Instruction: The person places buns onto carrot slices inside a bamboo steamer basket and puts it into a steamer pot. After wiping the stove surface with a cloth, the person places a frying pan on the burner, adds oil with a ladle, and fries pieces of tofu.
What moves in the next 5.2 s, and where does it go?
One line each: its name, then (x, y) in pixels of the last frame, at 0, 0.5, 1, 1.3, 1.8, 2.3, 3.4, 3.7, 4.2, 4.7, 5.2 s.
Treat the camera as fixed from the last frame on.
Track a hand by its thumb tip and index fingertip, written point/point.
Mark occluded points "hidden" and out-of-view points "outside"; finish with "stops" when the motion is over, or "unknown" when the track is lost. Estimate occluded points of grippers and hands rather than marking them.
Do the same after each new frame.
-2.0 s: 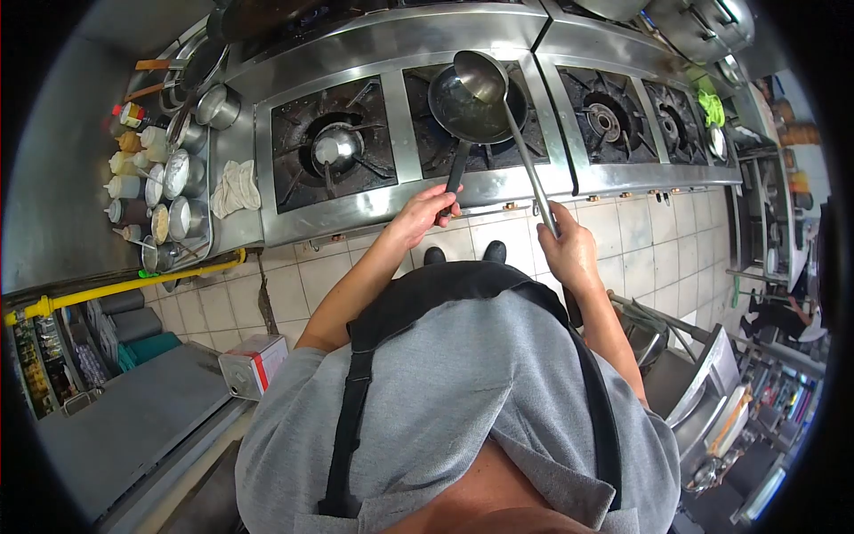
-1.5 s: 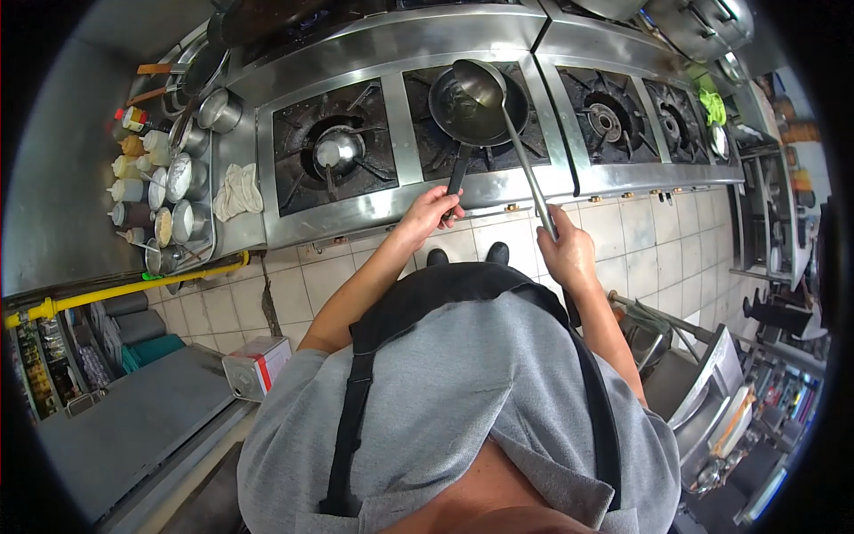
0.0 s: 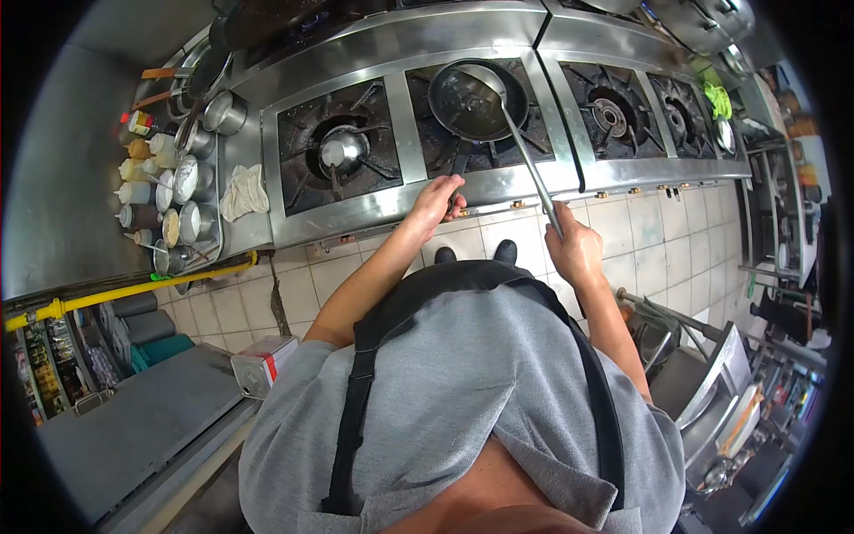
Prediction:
long steel ladle: (511, 125) (512, 126) (512, 126) (512, 126) (522, 121) (561, 125) (675, 165) (681, 156) (666, 123) stops
left hand: (456, 178)/(463, 187) (459, 174)/(468, 181) (457, 175)/(466, 181) (458, 173)/(466, 181) (435, 175)/(445, 186) (420, 294)/(414, 300) (489, 293)/(476, 298) (500, 271)/(490, 277) (515, 286)/(505, 289) (570, 257)/(561, 265) (572, 274)/(561, 280)
right hand: (553, 229)/(556, 205) (554, 229)/(558, 204) (554, 230)/(559, 205) (553, 231)/(558, 206) (560, 227)/(565, 201) (580, 208)/(574, 197) (677, 221)/(669, 211) (682, 199)/(676, 191) (675, 160)/(673, 158) (724, 140)/(715, 142) (722, 143)/(717, 141)

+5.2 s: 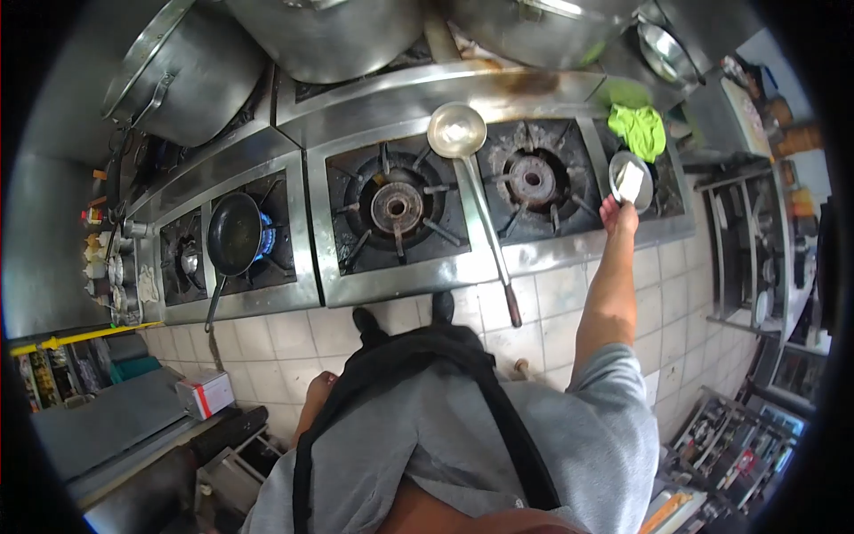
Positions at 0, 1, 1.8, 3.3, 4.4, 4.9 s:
long steel ladle: (480, 196) (480, 196) (464, 192) (616, 178) (608, 170) (608, 170)
small steel bowl: (630, 183) (362, 275) (314, 326) (430, 262) (470, 273) (467, 277)
green cloth: (638, 131) (638, 131) (638, 131) (638, 131) (658, 115) (698, 70)
left hand: (339, 378)/(335, 380) (357, 303)/(365, 289) (304, 340)/(312, 327) (408, 287)/(412, 278) (458, 304)/(456, 296) (455, 308)/(458, 297)
right hand: (624, 200)/(618, 196) (402, 278)/(396, 277) (439, 260)/(450, 239) (616, 239)/(622, 239) (676, 110)/(676, 107) (754, 43)/(739, 21)

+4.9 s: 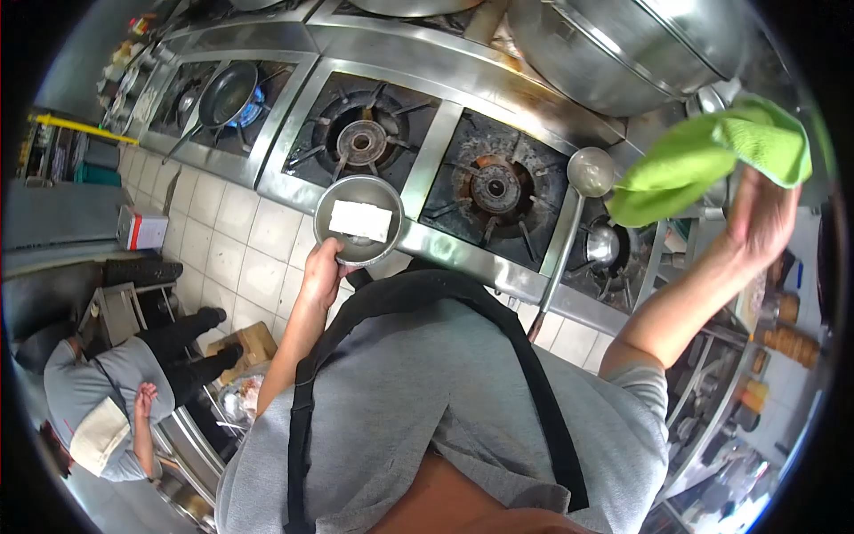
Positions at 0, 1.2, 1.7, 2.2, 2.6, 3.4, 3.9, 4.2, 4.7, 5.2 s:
small steel bowl: (359, 220) (328, 234) (294, 234) (225, 253) (204, 260) (184, 211) (176, 195) (169, 201) (171, 201) (175, 197)
green cloth: (707, 158) (504, 120) (487, 110) stops
white tofu piece: (375, 224) (375, 224) (375, 224) (375, 224) (332, 217) (175, 195) (207, 104) (219, 91) stops
white tofu piece: (346, 218) (346, 218) (346, 218) (346, 218) (346, 218) (346, 218) (346, 218) (346, 218) (163, 197) (175, 185)
left hand: (338, 242)/(350, 238) (311, 260)/(322, 253) (279, 260)/(289, 255) (217, 275)/(228, 268) (199, 272)/(204, 260) (173, 227)/(182, 211) (164, 211)/(176, 202) (159, 217)/(168, 208) (163, 215)/(170, 204) (165, 212)/(174, 200)
right hand: (794, 167)/(788, 138) (580, 136)/(582, 127) (449, 138)/(457, 127) (333, 119)/(345, 104) (196, 265)/(187, 246) (169, 207)/(171, 184) (200, 114)/(209, 95) (213, 98)/(220, 80) (155, 202)/(157, 185) (164, 194)/(169, 178)

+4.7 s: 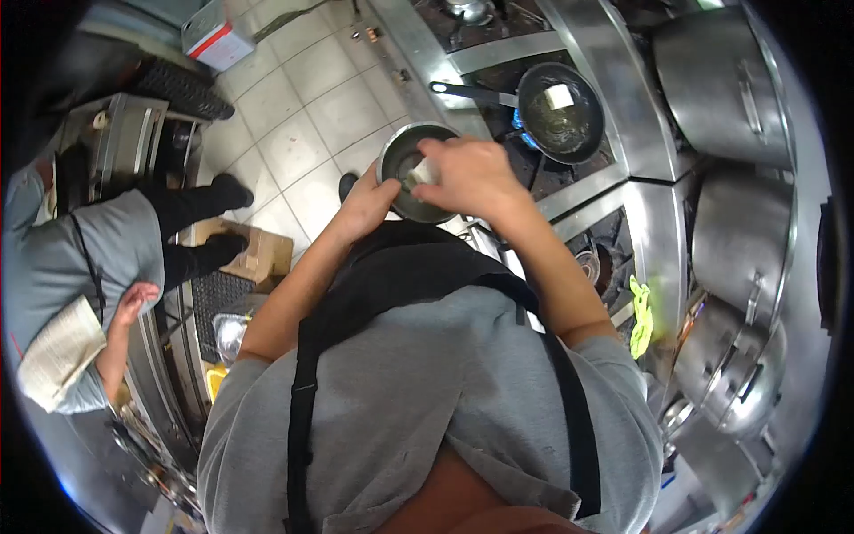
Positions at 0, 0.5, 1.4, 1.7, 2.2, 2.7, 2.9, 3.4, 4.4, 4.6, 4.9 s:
small steel bowl: (419, 172) (441, 186) (425, 175) (431, 178) (429, 176) (419, 171) (427, 171) (429, 178) (508, 205) (519, 197) (496, 205)
white tofu piece: (426, 171) (459, 177) (572, 116) stops
white tofu piece: hidden (431, 190) (431, 190) (434, 180) (541, 111) stops
white tofu piece: hidden hidden (415, 188) (415, 188) (415, 188) (415, 188) (420, 176) (514, 145) (550, 129) stops
left hand: (396, 185)/(402, 162) (412, 196)/(422, 174) (396, 187)/(403, 167) (405, 185)/(409, 163) (398, 186)/(403, 161) (391, 184)/(396, 162) (400, 183)/(404, 162) (399, 188)/(407, 164) (497, 189)/(495, 178) (489, 164)/(498, 157) (472, 165)/(485, 164)
right hand: (426, 184)/(437, 149) (454, 194)/(461, 160) (487, 153)/(501, 126) (440, 198)/(451, 167) (532, 121)/(544, 109) (477, 133)/(494, 114) (425, 193)/(443, 165) (505, 162)/(526, 133) (533, 230)/(535, 222) (535, 237)/(539, 227) (500, 253)/(504, 242)

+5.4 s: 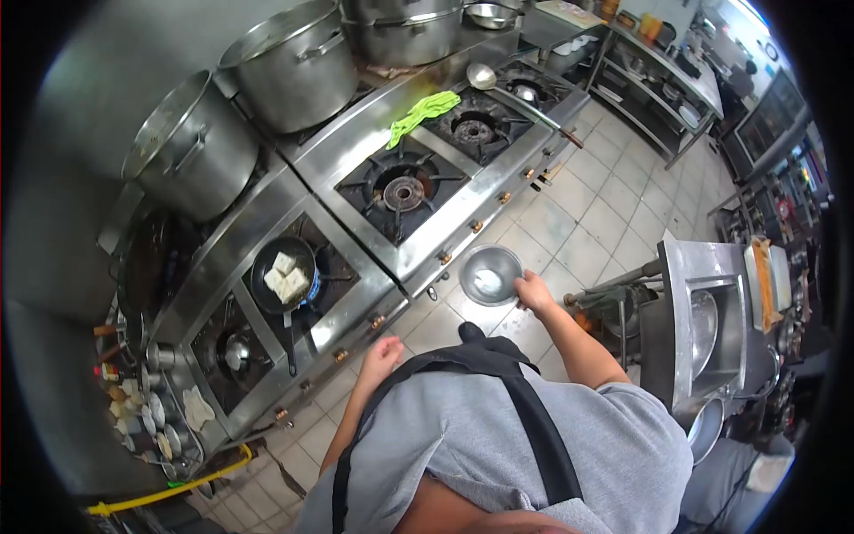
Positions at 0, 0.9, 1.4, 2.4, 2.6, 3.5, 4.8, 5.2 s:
left hand: (397, 345)/(397, 338) (433, 364)/(424, 361) (346, 307)/(332, 298) (303, 359)/(316, 359) (301, 363)/(314, 363) (341, 369)/(336, 378) (341, 353)/(340, 358) (341, 353)/(341, 358)
right hand: (516, 284)/(513, 285) (524, 112)/(505, 106) (541, 312)/(540, 312) (526, 364)/(528, 362) (518, 353)/(520, 351) (558, 352)/(557, 350) (540, 314)/(536, 308) (536, 318)/(535, 313)

